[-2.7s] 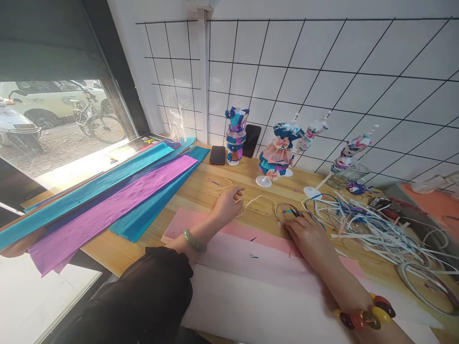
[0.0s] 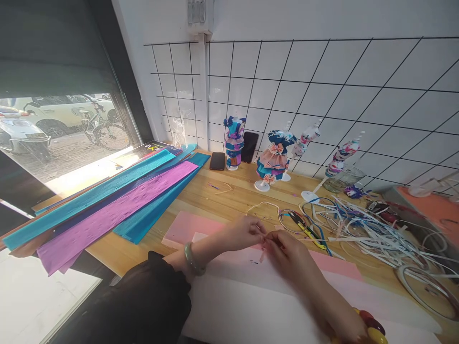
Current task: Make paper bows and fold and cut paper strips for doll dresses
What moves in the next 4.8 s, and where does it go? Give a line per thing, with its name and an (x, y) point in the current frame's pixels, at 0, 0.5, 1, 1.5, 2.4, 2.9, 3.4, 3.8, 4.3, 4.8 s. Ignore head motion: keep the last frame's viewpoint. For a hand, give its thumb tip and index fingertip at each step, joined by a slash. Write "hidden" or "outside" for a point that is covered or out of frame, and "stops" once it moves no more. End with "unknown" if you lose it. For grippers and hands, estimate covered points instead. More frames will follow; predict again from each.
left hand: (266, 240)/(266, 237) (249, 224)/(253, 223) (251, 241)/(252, 246) (269, 237)/(267, 235) (259, 238)/(264, 241) (262, 240)/(264, 241) (265, 243)/(263, 246) (265, 246)/(264, 248) (259, 268)/(257, 267) (293, 234)/(288, 235)
right hand: (270, 240)/(267, 244) (268, 253)/(263, 261) (268, 246)/(261, 244) (274, 239)/(267, 234) (357, 210)/(348, 205) (333, 240)/(326, 239) (312, 275)/(310, 278) (299, 268)/(304, 274) (305, 270)/(308, 279) (305, 269)/(307, 276)

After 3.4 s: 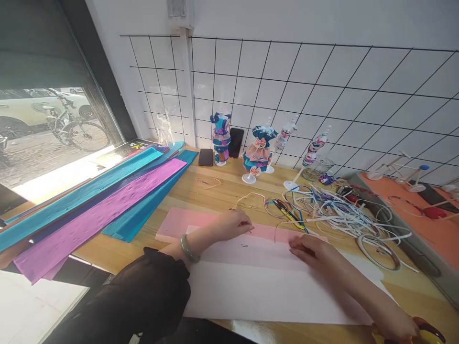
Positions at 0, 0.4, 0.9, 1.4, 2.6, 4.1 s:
pale pink paper sheet: (268, 277) (268, 277) (268, 277) (268, 277) (262, 262) (252, 247)
left hand: (253, 228)/(251, 232) (253, 231)/(252, 233) (249, 250)/(247, 249) (276, 218)/(272, 219) (228, 223)/(218, 223) (224, 236)/(223, 233)
right hand: (293, 250)/(292, 254) (282, 246)/(287, 251) (287, 247)/(290, 254) (287, 246)/(289, 252) (308, 242)/(308, 247) (293, 256)/(290, 262)

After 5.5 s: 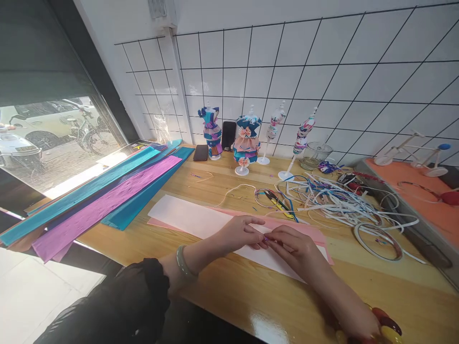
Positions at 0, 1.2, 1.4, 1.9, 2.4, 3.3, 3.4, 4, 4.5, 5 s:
pale pink paper sheet: (233, 232) (233, 232) (233, 232) (233, 237) (233, 233) (227, 223) (227, 223) (227, 223) (229, 224) (231, 224)
left hand: (271, 240)/(266, 226) (206, 269)/(205, 265) (207, 264)/(203, 263) (203, 264)/(203, 263) (202, 219)/(207, 202) (209, 208)/(211, 204) (219, 225)/(218, 220) (221, 232)/(219, 232) (225, 239)/(220, 230) (223, 230)/(220, 230)
right hand: (271, 242)/(263, 240) (318, 217)/(321, 215) (302, 220)/(300, 211) (272, 240)/(270, 234) (276, 237)/(273, 233) (276, 236)/(271, 229) (268, 244)/(264, 237) (262, 252)/(258, 246) (263, 245)/(261, 245) (278, 230)/(276, 227)

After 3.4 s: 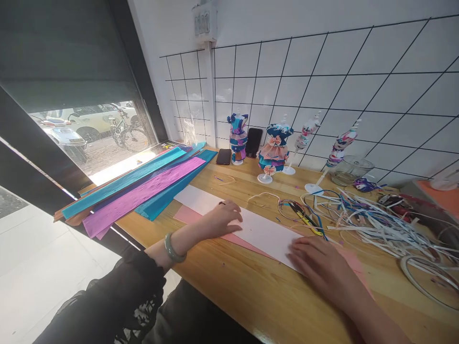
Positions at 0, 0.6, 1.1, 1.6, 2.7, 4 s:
pale pink paper sheet: (252, 229) (252, 230) (254, 231) (256, 231) (253, 229) (267, 224)
left hand: (242, 230)/(241, 224) (244, 237)/(242, 237) (248, 245)/(242, 236) (246, 236)/(242, 235) (232, 197)/(235, 195) (254, 209)/(248, 223)
right hand: (295, 258)/(289, 251) (287, 266)/(282, 259) (290, 259)/(286, 258) (306, 246)/(303, 242) (310, 246)/(304, 241) (317, 236)/(312, 240)

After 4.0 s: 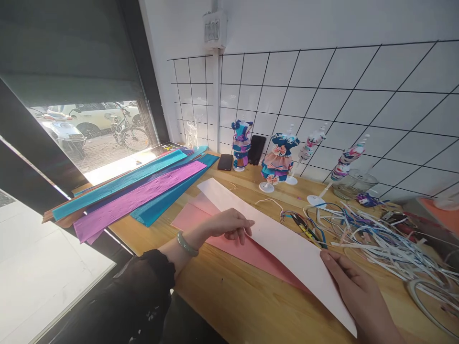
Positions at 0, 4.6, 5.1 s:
pale pink paper sheet: (271, 239) (259, 225) (263, 231)
left hand: (257, 221)/(250, 235) (248, 214)/(253, 212) (255, 218)/(259, 221)
right hand: (323, 254)/(317, 257) (310, 262)/(309, 250) (284, 273)/(279, 264)

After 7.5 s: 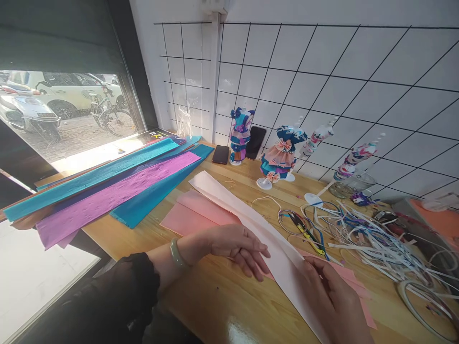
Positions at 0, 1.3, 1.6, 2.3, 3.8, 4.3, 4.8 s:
pale pink paper sheet: (270, 245) (262, 240) (257, 235) (258, 227) (255, 236) (252, 236) (250, 236)
left hand: (268, 246)/(269, 259) (264, 233)/(267, 226) (262, 224)/(271, 223) (247, 214)/(250, 206) (211, 177)/(207, 165) (210, 185)/(209, 178) (207, 182)/(205, 177)

